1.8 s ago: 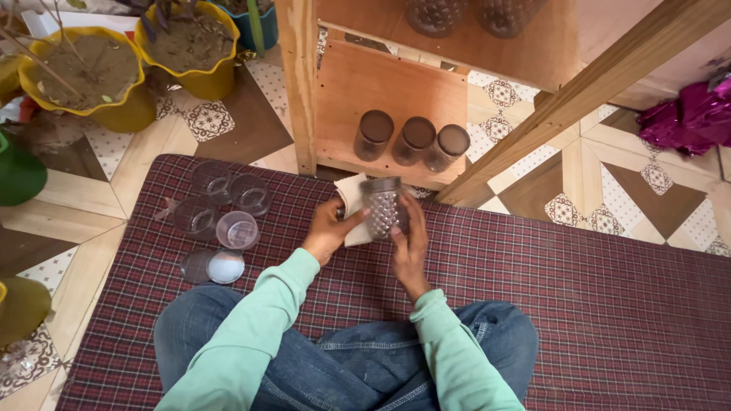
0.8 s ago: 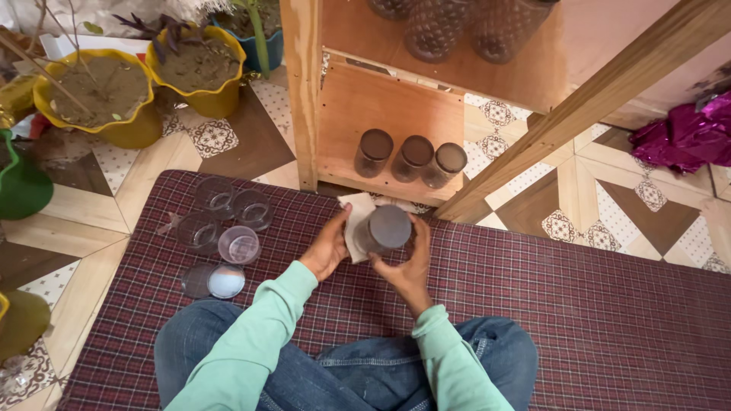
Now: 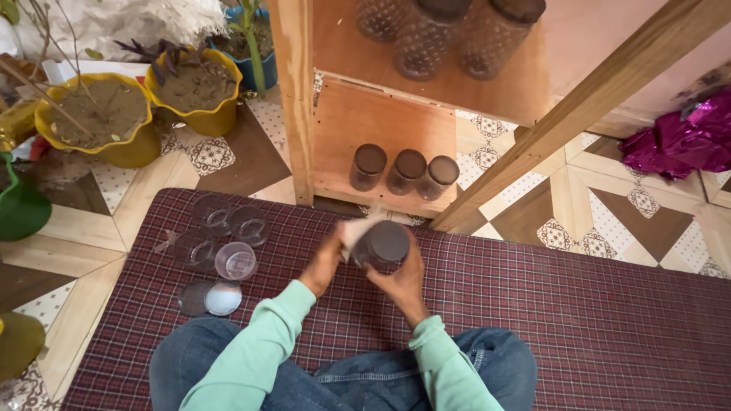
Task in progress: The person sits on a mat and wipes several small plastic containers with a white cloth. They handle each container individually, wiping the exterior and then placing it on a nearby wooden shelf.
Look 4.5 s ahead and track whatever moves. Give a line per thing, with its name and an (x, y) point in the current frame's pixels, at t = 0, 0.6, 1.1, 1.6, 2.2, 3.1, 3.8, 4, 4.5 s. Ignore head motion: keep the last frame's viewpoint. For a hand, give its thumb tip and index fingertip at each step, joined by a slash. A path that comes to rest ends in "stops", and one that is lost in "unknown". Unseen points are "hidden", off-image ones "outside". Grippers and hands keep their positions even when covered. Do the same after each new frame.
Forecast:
white cloth: (358, 231) (388, 244) (387, 253) (372, 252) (372, 258) (366, 247) (335, 228) (336, 235) (324, 215)
textured plastic jar with brown lid: (382, 247) (393, 244) (394, 253) (388, 248) (383, 260) (381, 247) (366, 253) (366, 251) (366, 240)
left hand: (338, 224)/(362, 219) (380, 265)/(389, 231) (377, 273)/(381, 223) (377, 268)/(369, 223) (366, 284)/(364, 231) (375, 275)/(362, 219) (346, 226)/(351, 241) (346, 226)/(351, 253) (338, 218)/(337, 232)
right hand: (366, 265)/(402, 226) (399, 250)/(414, 222) (405, 250)/(401, 235) (395, 259)/(402, 232) (385, 251)/(385, 246) (403, 246)/(391, 250) (360, 278)/(381, 232) (360, 276)/(380, 233) (364, 262)/(395, 223)

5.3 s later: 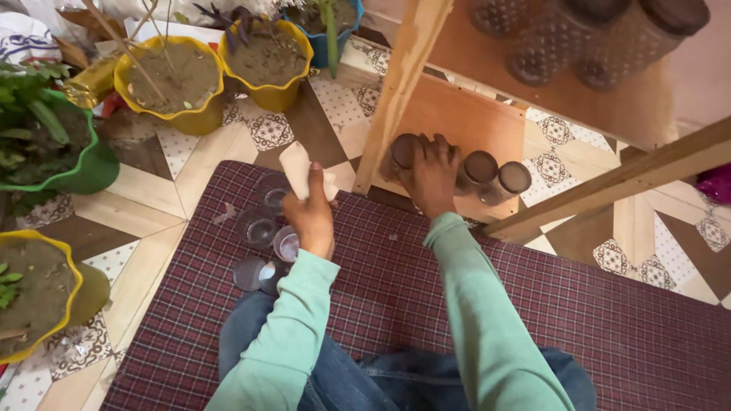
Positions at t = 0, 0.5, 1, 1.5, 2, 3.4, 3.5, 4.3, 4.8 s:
white cloth: (302, 171) (295, 169) (201, 173) (177, 179) (167, 181) (252, 164) (254, 164) (294, 162) (389, 229)
textured clear plastic jar: (307, 210) (307, 210) (307, 210) (307, 210) (307, 210) (307, 210) (307, 210) (379, 208) (423, 279)
brown lid with white inside: (272, 274) (272, 274) hidden hidden hidden hidden hidden (404, 270) (426, 291)
small clear plastic cup: (288, 243) (288, 243) (288, 243) (288, 243) (288, 243) (323, 239) (321, 240) (327, 241) (327, 241)
left hand: (316, 168)/(327, 178) (306, 163)/(319, 174) (209, 160)/(228, 168) (184, 166)/(210, 175) (171, 167)/(200, 175) (266, 160)/(277, 173) (267, 159)/(278, 172) (309, 164)/(316, 174) (388, 239)/(387, 230)
right hand: (397, 172)/(415, 141) (388, 165)/(415, 133) (320, 253)/(341, 228) (287, 290)/(279, 272) (299, 291)/(302, 282) (327, 230)/(328, 216) (318, 230)/(316, 215) (398, 243)/(394, 224) (425, 301)/(427, 293)

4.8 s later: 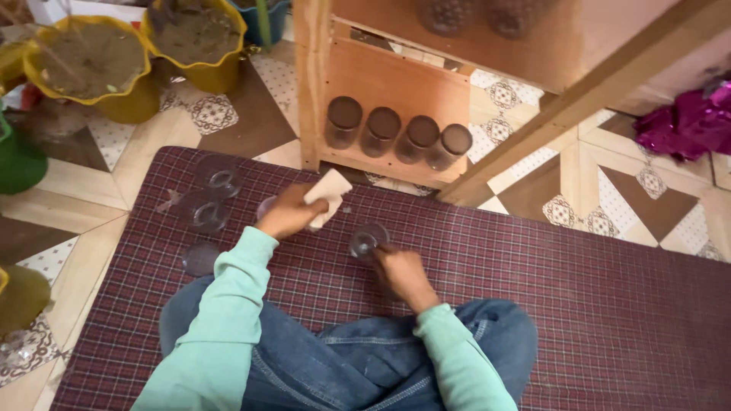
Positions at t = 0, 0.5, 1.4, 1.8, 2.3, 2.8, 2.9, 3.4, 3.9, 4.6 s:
white cloth: (328, 194) (339, 212) (352, 231) (357, 235) (354, 233) (352, 214) (357, 214) (356, 212) (356, 214) (347, 229)
textured clear plastic jar: (369, 241) (368, 245) (372, 242) (371, 243) (375, 242) (386, 226) (387, 226) (387, 232) (387, 233) (379, 237)
brown lid with white inside: (370, 251) (395, 268) (382, 240) (378, 240) (382, 242) (409, 231) (409, 231) (411, 234) (412, 238) (404, 239)
left hand: (326, 203)/(327, 197) (330, 219)/(345, 182) (356, 254)/(357, 232) (361, 254)/(359, 237) (360, 247)/(359, 238) (363, 204)/(369, 214) (368, 204)/(374, 219) (383, 218)/(380, 223) (381, 217)/(383, 223) (373, 212)/(368, 243)
right hand: (372, 261)/(374, 254) (392, 233)/(388, 230) (377, 241)/(382, 226) (377, 236)/(379, 219) (367, 257)/(385, 223) (408, 227)/(409, 210) (411, 224)/(407, 211) (410, 232)/(410, 213) (405, 245)/(413, 214) (392, 253)/(403, 219)

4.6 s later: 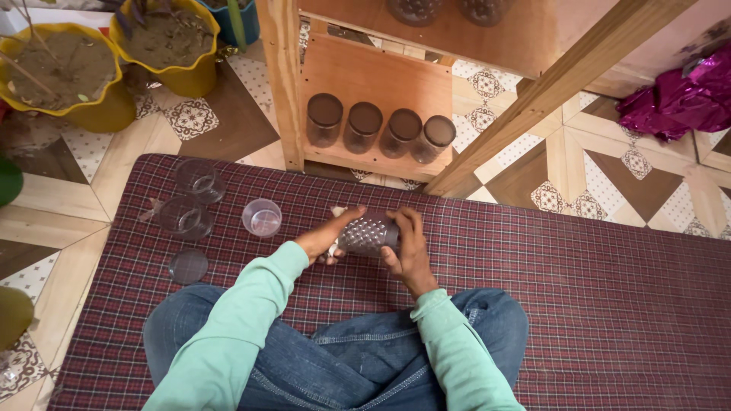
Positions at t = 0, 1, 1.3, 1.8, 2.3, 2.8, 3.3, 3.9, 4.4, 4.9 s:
white cloth: (336, 226) (348, 210) (342, 198) (356, 197) (369, 202) (358, 226) (363, 218) (354, 216) (371, 226) (372, 231)
textured clear plastic jar: (368, 232) (376, 226) (389, 211) (369, 229) (376, 231) (381, 223) (368, 242) (372, 233) (391, 216) (395, 224)
brown lid with white inside: (393, 233) (398, 230) (415, 215) (362, 221) hidden hidden hidden (368, 225) hidden hidden
left hand: (361, 207)/(358, 239) (377, 232)/(363, 212) (344, 188)/(340, 190) (354, 200)/(361, 196) (370, 212)/(376, 190) (364, 210)/(368, 199) (372, 226)/(375, 205) (358, 203)/(372, 210) (378, 223)/(377, 212) (383, 254)/(373, 208)
right hand: (382, 248)/(391, 213) (403, 212)/(388, 221) (385, 223)/(418, 199) (361, 248)/(378, 208) (366, 248)/(381, 206) (376, 244)/(379, 203) (357, 262)/(371, 217) (358, 249)/(385, 212) (388, 226)/(407, 199) (390, 219)/(405, 219)

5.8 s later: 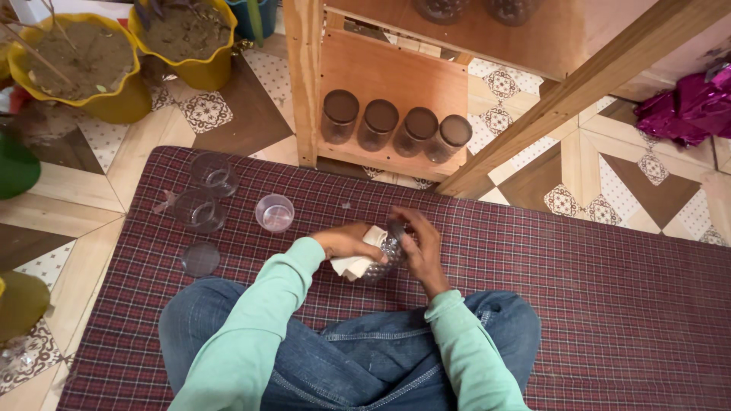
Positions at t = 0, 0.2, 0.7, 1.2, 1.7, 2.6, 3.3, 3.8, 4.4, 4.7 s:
white cloth: (358, 256) (353, 260) (355, 257) (378, 246) (389, 235) (354, 232) (365, 211) (340, 200) stops
textured clear plastic jar: (382, 251) (380, 254) (378, 256) (385, 243) (399, 241) (381, 223) (391, 223) (398, 214) (548, 10) outside
brown lid with white inside: (396, 232) (398, 235) (396, 237) hidden hidden (404, 224) (408, 219) (428, 216) outside outside
left hand: (383, 261)/(382, 255) (379, 256)/(383, 254) (380, 269)/(383, 255) (382, 275)/(382, 230) (397, 240)/(420, 215) (365, 197)/(382, 209) (383, 206)/(365, 172) (338, 171)/(339, 164) (342, 170)/(346, 167) (343, 169)/(346, 168)
right hand: (402, 235)/(396, 209) (406, 241)/(391, 217) (397, 234)/(390, 222) (397, 228)/(396, 223) (422, 219)/(402, 230) (388, 235)/(407, 196) (395, 226)/(398, 200) (392, 234)/(434, 192) (514, 31)/outside (506, 18)/outside

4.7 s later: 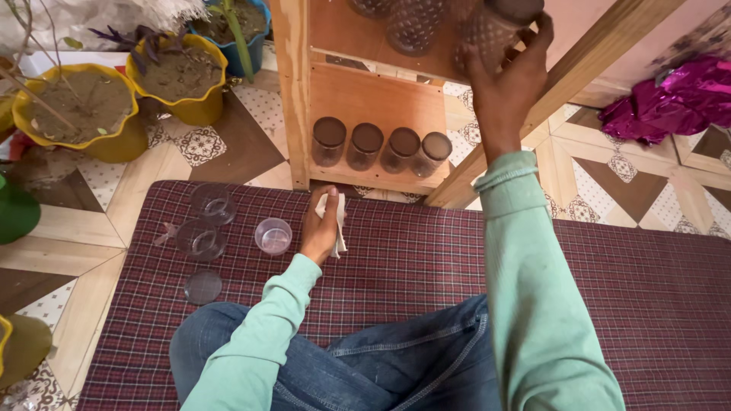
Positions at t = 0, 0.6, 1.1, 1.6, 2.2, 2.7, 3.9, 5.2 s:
white cloth: (335, 220) (282, 197) (145, 192) (110, 196) (112, 195) (111, 199) (109, 197) (317, 260)
textured clear plastic jar: (495, 32) (477, 51) stops
textured clear plastic jar: (212, 204) (212, 204) (212, 204) (212, 204) (212, 204) (212, 204) (231, 168) (405, 231)
textured clear plastic jar: (200, 240) (200, 240) (200, 240) (200, 240) (200, 240) (200, 240) (211, 221) (380, 226)
dark round lid: (202, 287) (202, 287) hidden hidden hidden (194, 199) (210, 197) (375, 265)
left hand: (334, 193)/(337, 191) (257, 169)/(276, 165) (79, 166)/(143, 154) (25, 187)/(98, 161) (34, 184)/(101, 159) (30, 192)/(97, 165) (26, 193)/(93, 167) (330, 234)/(313, 230)
right hand: (467, 51)/(541, 11) (376, 188)/(418, 154) (251, 300)/(248, 266) (208, 294)/(193, 275) (229, 289)/(217, 277) (189, 228)/(192, 215) (223, 184)/(227, 175) (378, 248)/(382, 235)

